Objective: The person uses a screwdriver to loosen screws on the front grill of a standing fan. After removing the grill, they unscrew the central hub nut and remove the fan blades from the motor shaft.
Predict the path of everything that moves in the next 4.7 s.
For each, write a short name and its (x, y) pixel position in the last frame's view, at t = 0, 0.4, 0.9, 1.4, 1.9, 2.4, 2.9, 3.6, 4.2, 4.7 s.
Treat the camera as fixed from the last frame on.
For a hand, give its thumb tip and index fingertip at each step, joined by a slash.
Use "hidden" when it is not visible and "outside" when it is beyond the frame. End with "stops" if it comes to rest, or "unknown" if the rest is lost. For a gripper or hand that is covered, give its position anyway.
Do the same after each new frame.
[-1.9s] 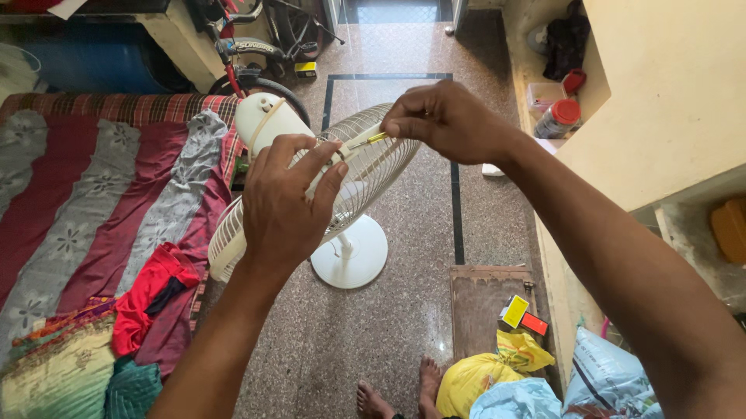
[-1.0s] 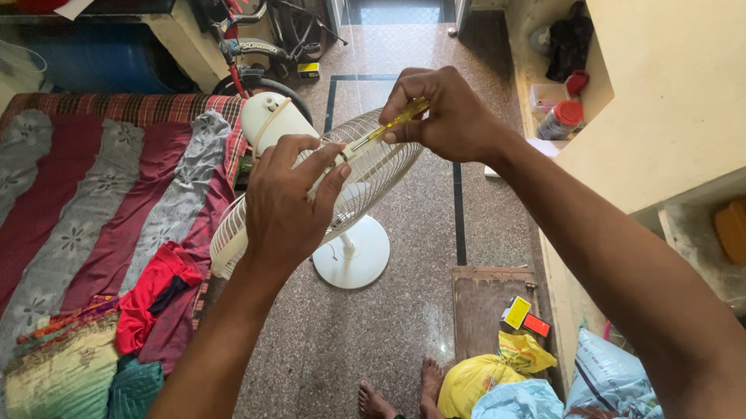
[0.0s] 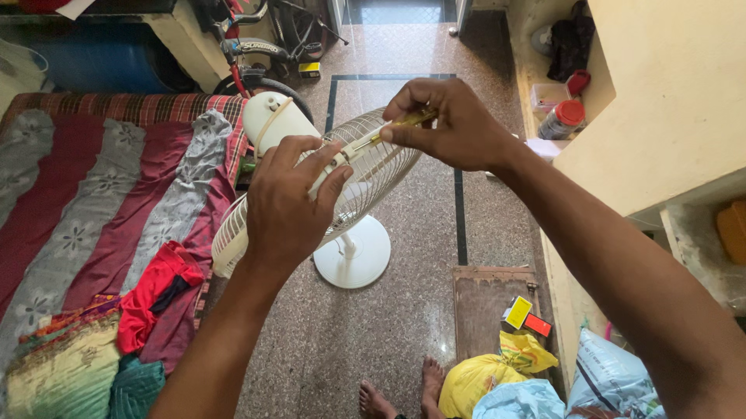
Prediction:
yellow-handled screwdriver: (394, 128) (393, 130) (399, 151) (396, 156) (396, 151) (401, 145) (396, 123) (391, 128) (377, 134) (380, 139)
left hand: (347, 171)/(339, 143) (346, 169)/(339, 144) (343, 169)/(334, 147) (344, 168)/(330, 150) (340, 166)/(329, 151) (321, 185)/(310, 147) (349, 164)/(336, 139) stops
right hand: (387, 137)/(393, 129) (387, 146)/(393, 131) (381, 142)/(370, 125) (386, 135)/(383, 131) (382, 137)/(374, 127) (381, 135)/(378, 126) (402, 135)/(393, 137) (401, 135)/(390, 126) (386, 128)/(388, 135) (389, 131)/(405, 142)

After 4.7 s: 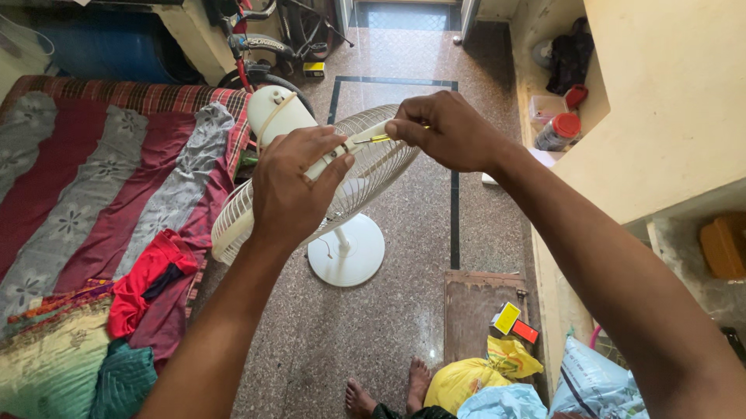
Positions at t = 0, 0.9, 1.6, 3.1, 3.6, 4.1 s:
right hand: (391, 131)/(407, 142) (389, 126)/(393, 132) (395, 139)/(394, 137) (386, 138)/(390, 133) stops

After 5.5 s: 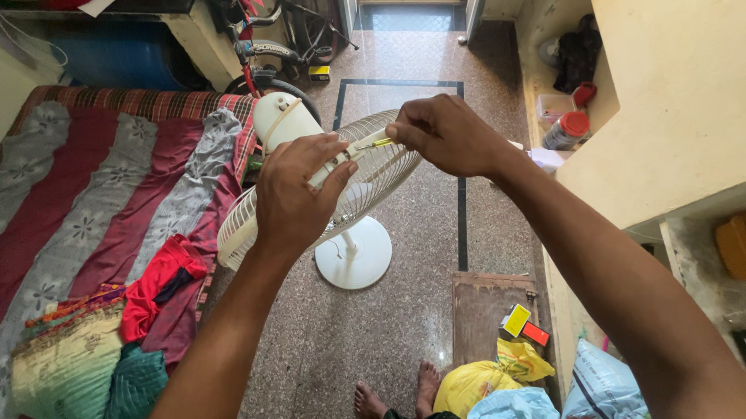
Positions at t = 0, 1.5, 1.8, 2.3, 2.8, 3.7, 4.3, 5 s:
yellow-handled screwdriver: (385, 142) (384, 139) (385, 138) (390, 159) (386, 161) (414, 164) (398, 214) (382, 228)
round white wire front grill: (344, 208) (344, 211) (344, 213) (344, 210) (341, 209) (329, 214) (335, 217) (342, 211)
left hand: (353, 167)/(345, 145) (352, 167)/(346, 146) (353, 169)/(345, 146) (346, 174)/(333, 154) (345, 164)/(330, 151) (326, 176)/(322, 146) (325, 173)/(322, 146) (331, 165)/(328, 143)
right hand: (392, 135)/(413, 147) (388, 139)/(386, 137) (386, 140)/(387, 139) (373, 147)/(366, 137) (373, 143)/(366, 137) (386, 141)/(401, 123) (376, 193)/(384, 190) (357, 213)/(378, 193)

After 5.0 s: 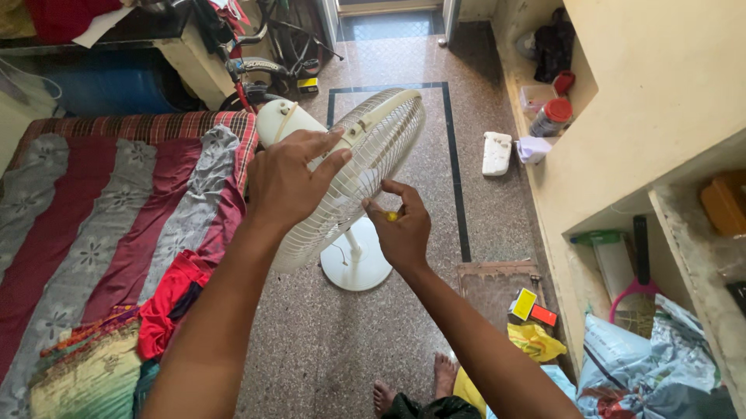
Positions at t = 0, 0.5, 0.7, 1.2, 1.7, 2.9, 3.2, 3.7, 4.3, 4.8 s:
yellow-handled screwdriver: (392, 215) (397, 151) (395, 134) (398, 123) (420, 140) (391, 139) (391, 136) (397, 141) (421, 190) (392, 211)
round white wire front grill: (354, 200) (342, 210) (344, 209) (345, 208) (344, 201) (327, 206) (327, 204) (336, 201) (362, 185) (427, 257)
white standing fan: (339, 178) (328, 185) (330, 185) (331, 184) (330, 179) (319, 182) (318, 180) (325, 176) (339, 167) (333, 166)
left hand: (344, 154)/(338, 135) (325, 191)/(313, 158) (326, 187)/(317, 155) (312, 181)/(312, 163) (322, 183)/(310, 151) (274, 220)/(275, 185) (272, 216)/(282, 188) (287, 218)/(279, 187) (294, 216)/(282, 186) (303, 222)/(286, 190)
right hand: (367, 203)/(384, 183) (383, 134)/(382, 106) (380, 128)/(372, 114) (379, 129)/(376, 125) (396, 118)/(401, 113) (365, 129)/(370, 131) (366, 128)/(371, 128) (371, 124)/(368, 114) (396, 170)/(407, 159) (378, 207)/(368, 202)

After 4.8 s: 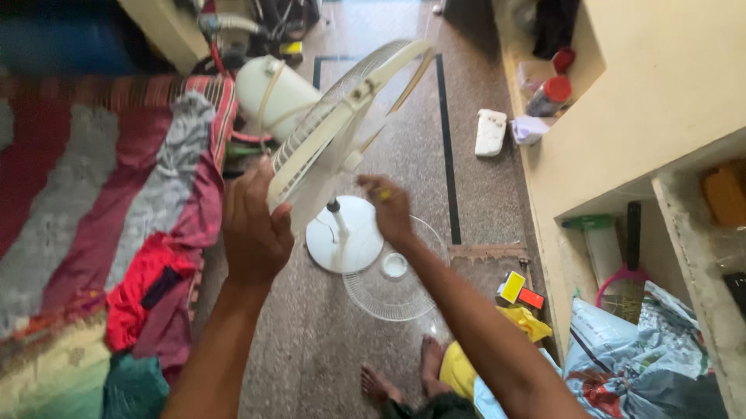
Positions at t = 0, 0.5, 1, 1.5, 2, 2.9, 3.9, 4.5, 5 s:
yellow-handled screwdriver: (385, 193) (434, 176) (434, 156) (427, 146) (419, 144) (431, 165) (434, 163) (397, 163) hidden
left hand: (290, 209)/(269, 172) (285, 199)/(262, 161) (290, 198)/(271, 166) (294, 198)/(269, 166) (294, 196)/(265, 161) (316, 211)/(286, 179) (315, 216)/(308, 190) (311, 237)/(305, 217) (328, 255)/(329, 241)
right hand: (370, 189)/(359, 182) (417, 161)/(404, 158) (413, 144)/(399, 146) (403, 133)/(389, 136) (395, 131)/(381, 132) (407, 154)/(397, 156) (413, 158)/(397, 167) (374, 170)/(373, 170) (359, 161)/(364, 152)

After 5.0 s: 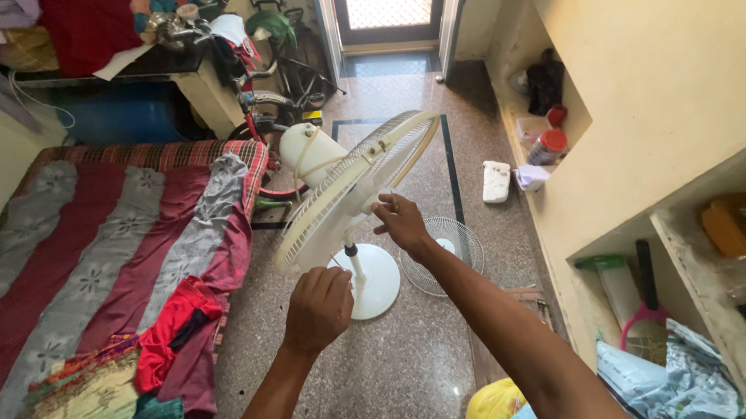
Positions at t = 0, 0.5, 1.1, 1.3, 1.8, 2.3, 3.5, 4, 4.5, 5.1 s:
white standing fan: (349, 189) (345, 186) (346, 185) (347, 180) (354, 183) (354, 183) (358, 190) (369, 190) (369, 190) (362, 184)
left hand: (346, 285)/(347, 271) (343, 290)/(340, 274) (338, 301)/(335, 284) (343, 299)/(340, 284) (338, 297)/(336, 285) (289, 205)/(288, 204) (358, 145)/(363, 163) (341, 157)/(347, 152) (349, 176)/(353, 160) (322, 244)/(308, 202)
right hand: (373, 203)/(378, 197) (373, 207)/(375, 196) (372, 205)/(376, 191) (375, 209)/(380, 189) (379, 208)/(389, 190) (384, 208)/(394, 189) (386, 212)/(392, 189) (391, 206)/(389, 201) (395, 210)/(389, 207) (386, 203)/(382, 202)

